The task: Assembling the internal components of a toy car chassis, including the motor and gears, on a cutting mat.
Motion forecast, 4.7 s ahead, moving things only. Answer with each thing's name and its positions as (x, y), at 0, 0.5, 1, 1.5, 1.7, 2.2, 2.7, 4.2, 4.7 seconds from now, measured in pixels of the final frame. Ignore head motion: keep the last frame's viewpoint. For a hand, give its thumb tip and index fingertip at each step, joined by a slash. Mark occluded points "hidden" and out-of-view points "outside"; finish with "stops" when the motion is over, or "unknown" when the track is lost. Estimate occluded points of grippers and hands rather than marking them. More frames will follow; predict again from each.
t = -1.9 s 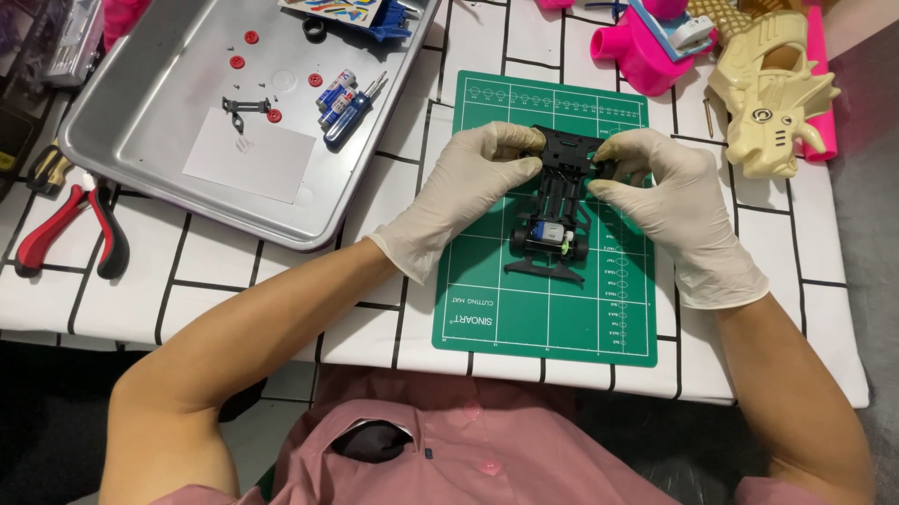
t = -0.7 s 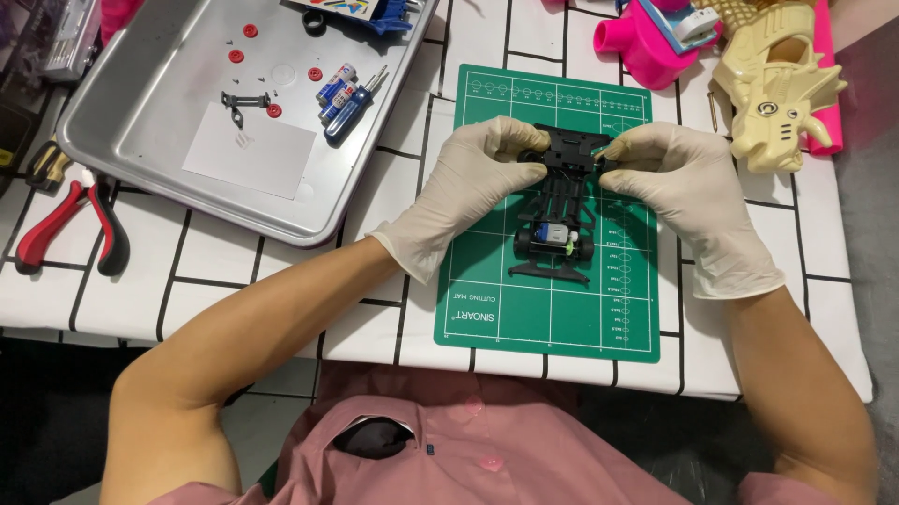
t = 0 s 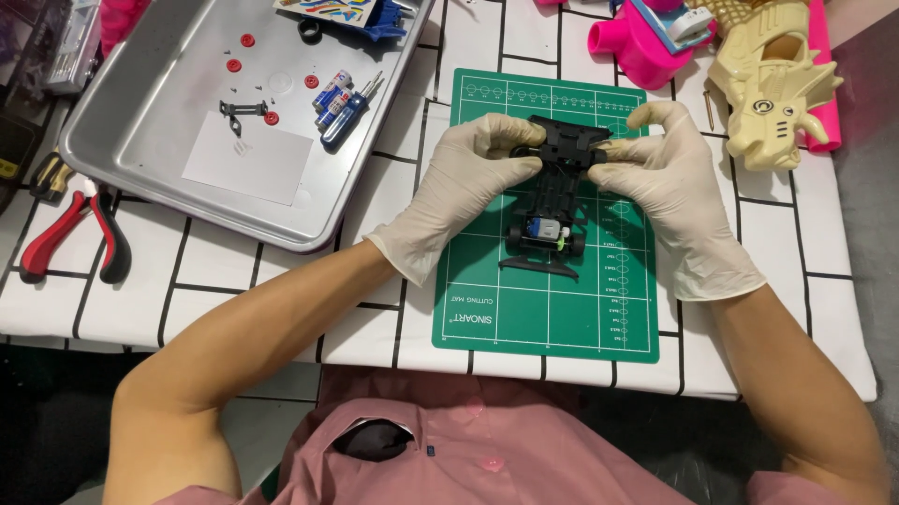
black toy car chassis with motor: (555, 196) (560, 209) (580, 198) (580, 202) (585, 207) (585, 211) (583, 211) stops
small black toy wheel: (523, 151) (534, 163) (538, 160) (548, 157) (547, 156) (552, 162) (554, 163) (559, 168) (562, 171)
left hand: (540, 165)/(538, 137) (555, 177)/(555, 146) (567, 178)/(562, 143) (567, 174)/(566, 133) (563, 168)/(566, 132) (561, 176)/(561, 139) (566, 177)/(564, 142) (572, 185)/(562, 153) (565, 176)/(563, 154)
right hand: (590, 175)/(626, 123) (573, 174)/(582, 118) (584, 156)/(606, 104) (580, 164)/(607, 105) (575, 170)/(608, 107) (571, 173)/(606, 115) (572, 176)/(603, 120) (572, 180)/(608, 140) (572, 179)/(610, 141)

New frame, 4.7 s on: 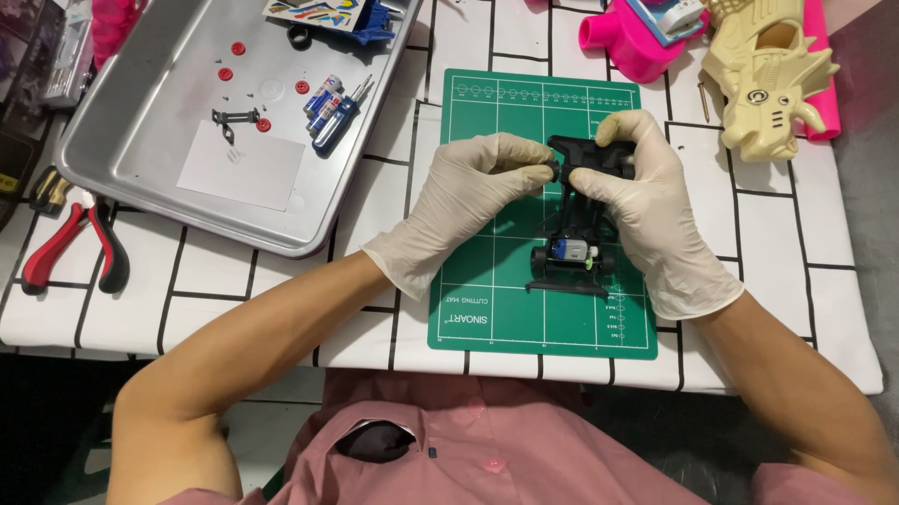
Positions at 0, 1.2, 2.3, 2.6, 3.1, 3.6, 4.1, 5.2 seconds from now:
black toy car chassis with motor: (577, 215) (575, 220) (562, 206) (557, 204) (552, 211) (549, 217) (550, 210) (550, 209)
left hand: (556, 173)/(553, 151) (553, 180)/(547, 158) (557, 166)/(542, 142) (555, 164)/(538, 151) (546, 163)/(540, 154) (553, 176)/(550, 148) (543, 155)/(537, 152) (549, 157)/(542, 149)
right hand: (564, 176)/(601, 136) (559, 179)/(595, 145) (580, 151)/(580, 115) (588, 154)/(574, 120) (585, 182)/(577, 140) (583, 185)/(571, 152) (592, 166)/(578, 143) (587, 179)/(578, 145)

